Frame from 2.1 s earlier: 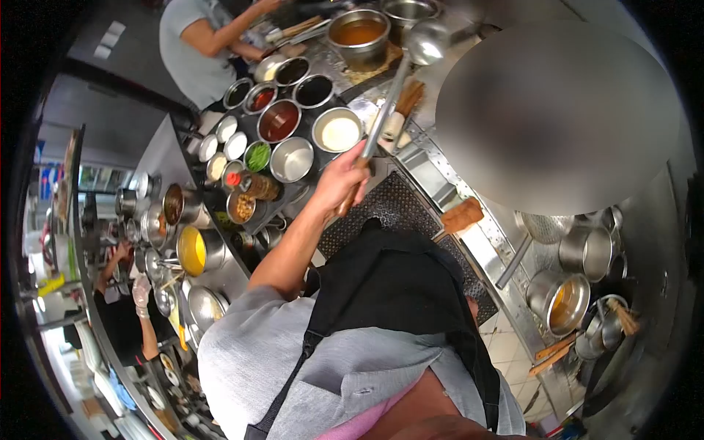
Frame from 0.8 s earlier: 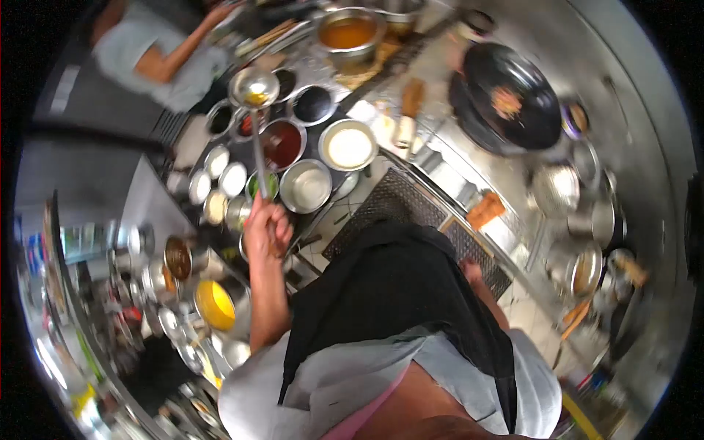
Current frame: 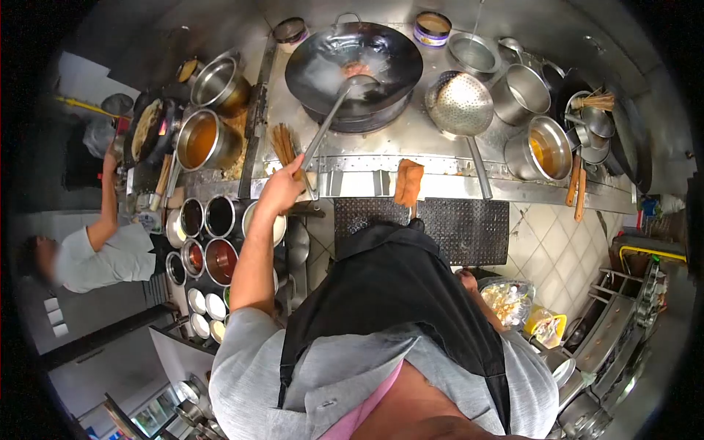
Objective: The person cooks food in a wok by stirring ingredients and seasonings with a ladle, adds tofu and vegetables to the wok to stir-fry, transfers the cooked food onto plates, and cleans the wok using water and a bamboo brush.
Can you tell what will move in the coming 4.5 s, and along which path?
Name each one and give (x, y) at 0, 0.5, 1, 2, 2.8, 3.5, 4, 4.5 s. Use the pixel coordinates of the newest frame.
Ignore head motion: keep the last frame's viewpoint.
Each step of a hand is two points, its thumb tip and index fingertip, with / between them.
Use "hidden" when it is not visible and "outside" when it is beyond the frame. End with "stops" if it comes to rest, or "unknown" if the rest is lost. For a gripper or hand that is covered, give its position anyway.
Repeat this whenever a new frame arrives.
long steel ladle with wooden handle: (328, 121) (340, 103) (315, 100) (307, 101) (544, 105) (554, 109) (518, 63) (509, 60)
left hand: (300, 181)/(300, 155) (314, 156)/(316, 130) (316, 142)/(309, 123) (296, 154)/(292, 136) (536, 114)/(535, 115) (541, 108)/(542, 113) (510, 61)/(509, 62) (497, 56)/(497, 57)
right hand: (455, 274)/(455, 272) (465, 233)/(465, 229) (344, 123)/(346, 117) (371, 152)/(369, 135) (476, 298)/(477, 295) (487, 280)/(490, 274) (487, 272)/(488, 268) (483, 287)/(485, 279)

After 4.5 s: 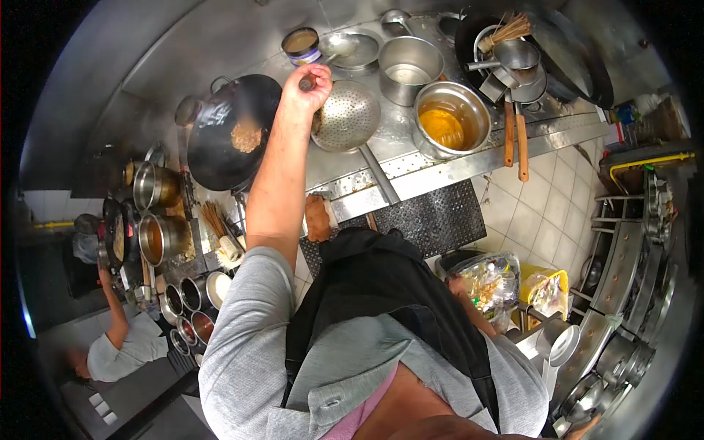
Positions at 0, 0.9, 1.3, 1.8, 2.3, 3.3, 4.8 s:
long steel ladle with wooden handle: (329, 60) (194, 178) (189, 179) (246, 129) (206, 194) (197, 194) (185, 259)
left hand: (313, 66)/(313, 67) (196, 208)/(197, 206) (201, 216)/(200, 199) (258, 183)/(250, 159) (209, 246)/(203, 225) (206, 230)/(202, 213) (195, 385)/(194, 382)
right hand: (445, 281)/(446, 271) (396, 262)/(400, 253) (391, 264)/(396, 254) (420, 263)/(420, 257) (398, 267)/(404, 260) (225, 200)/(230, 196) (226, 280)/(222, 272)

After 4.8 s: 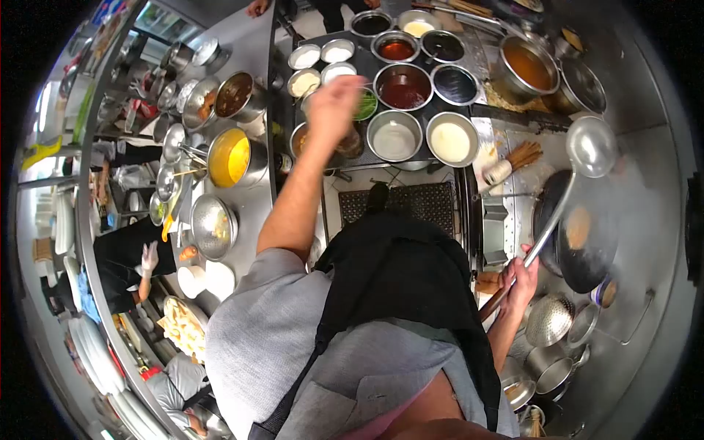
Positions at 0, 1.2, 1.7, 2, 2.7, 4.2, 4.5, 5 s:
long steel ladle with wooden handle: (559, 209) (410, 85) (394, 84) (387, 83) (376, 79) (357, 93) stops
small metal seasoning spoon: hidden (286, 52) (297, 56) (296, 57) hidden (296, 77) (297, 81) (294, 87)
left hand: (357, 86)/(361, 84) (280, 54)/(280, 55) (285, 54)/(287, 56) (278, 59)/(282, 60) (331, 48)/(333, 49) (292, 79)/(292, 78) (289, 82)/(290, 81) (273, 92)/(277, 90)
right hand: (519, 258)/(525, 246) (406, 148)/(408, 143) (391, 145)/(396, 143) (389, 138)/(392, 134) (380, 120)/(382, 116) (369, 135)/(369, 131) stops

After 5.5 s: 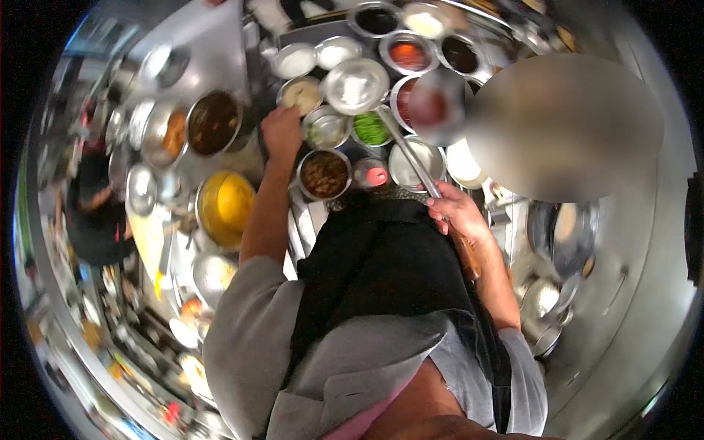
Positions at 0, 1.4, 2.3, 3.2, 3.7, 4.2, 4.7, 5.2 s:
long steel ladle with wooden handle: (400, 143) (575, 273) (578, 269) (563, 238) (548, 211) (519, 159) (516, 154) (525, 151)
sauce bottle with red cap: (372, 174) (387, 192) (582, 205) (479, 229) (371, 186) (371, 180) stops
left hand: (294, 115)/(294, 112) (411, 193)/(378, 177) (581, 215)/(588, 202) (498, 246)/(484, 220) (397, 193)/(363, 180) (379, 132)/(379, 109) (432, 100)/(438, 87) (463, 86)/(459, 71)
right hand: (430, 202)/(420, 191) (567, 287)/(567, 285) (563, 289)/(564, 282) (559, 300)/(561, 290) (540, 261)/(541, 239) (516, 209)/(517, 189) (512, 204)/(512, 186) (520, 208)/(522, 189)

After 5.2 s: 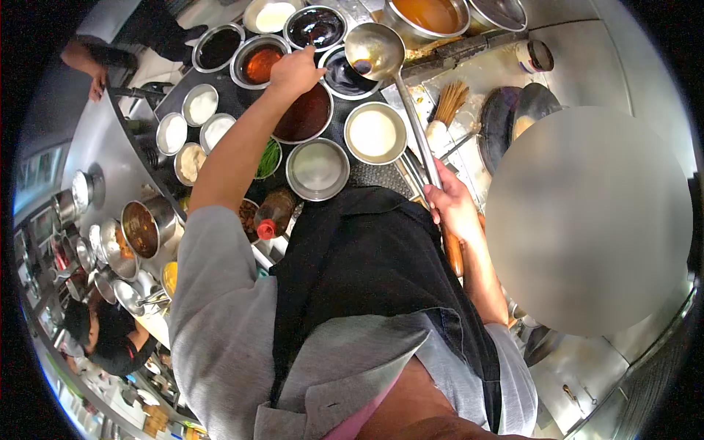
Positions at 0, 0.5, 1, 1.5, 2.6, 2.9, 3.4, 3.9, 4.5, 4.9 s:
long steel ladle with wooden handle: (410, 112) (398, 82) (374, 69) (533, 174) (544, 196) (327, 132) (199, 127) (190, 123) (411, 128) (537, 176)
small sauce-coated metal spoon: (312, 44) (300, 36) (310, 29) (346, 51) hidden hidden (310, 63) (310, 63) hidden hidden
left hand: (321, 68)/(311, 53) (282, 38)/(285, 39) (287, 31)/(291, 30) (334, 64)/(335, 53) (497, 250)/(499, 228) (318, 224)/(306, 177) (217, 170)/(217, 155) (210, 169)/(210, 155) (367, 231)/(364, 183) (514, 197)/(519, 175)
right hand: (425, 188)/(426, 158) (418, 151)/(412, 127) (386, 121)/(382, 101) (520, 234)/(520, 215) (514, 213)/(514, 194) (435, 228)/(442, 204) (422, 265)/(425, 260) (424, 249)/(429, 240) (427, 265)/(430, 258) (439, 283)/(440, 279)

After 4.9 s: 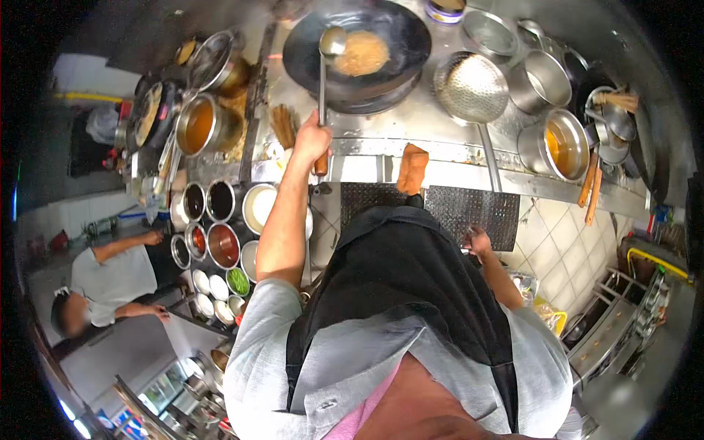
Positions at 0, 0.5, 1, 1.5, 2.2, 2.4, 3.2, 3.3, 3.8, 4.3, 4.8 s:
long steel ladle with wooden handle: (322, 90) (344, 75) (318, 91) (499, 52) (461, 75) (369, 126) (258, 270) (260, 269) (249, 273) (250, 272) (245, 268)
left hand: (328, 132)/(319, 112) (320, 120)/(321, 94) (300, 132)/(299, 110) (497, 86)/(495, 76) (449, 136)/(441, 104) (355, 227)/(340, 199) (287, 326)/(268, 310) (287, 328)/(270, 313) (272, 328)/(262, 312) stops
right hand: (466, 232)/(468, 225) (468, 249)/(468, 246) (441, 255)/(449, 254) (496, 269)/(498, 266) (488, 224)/(488, 227) (404, 210)/(406, 211) (282, 214)/(280, 214) stops

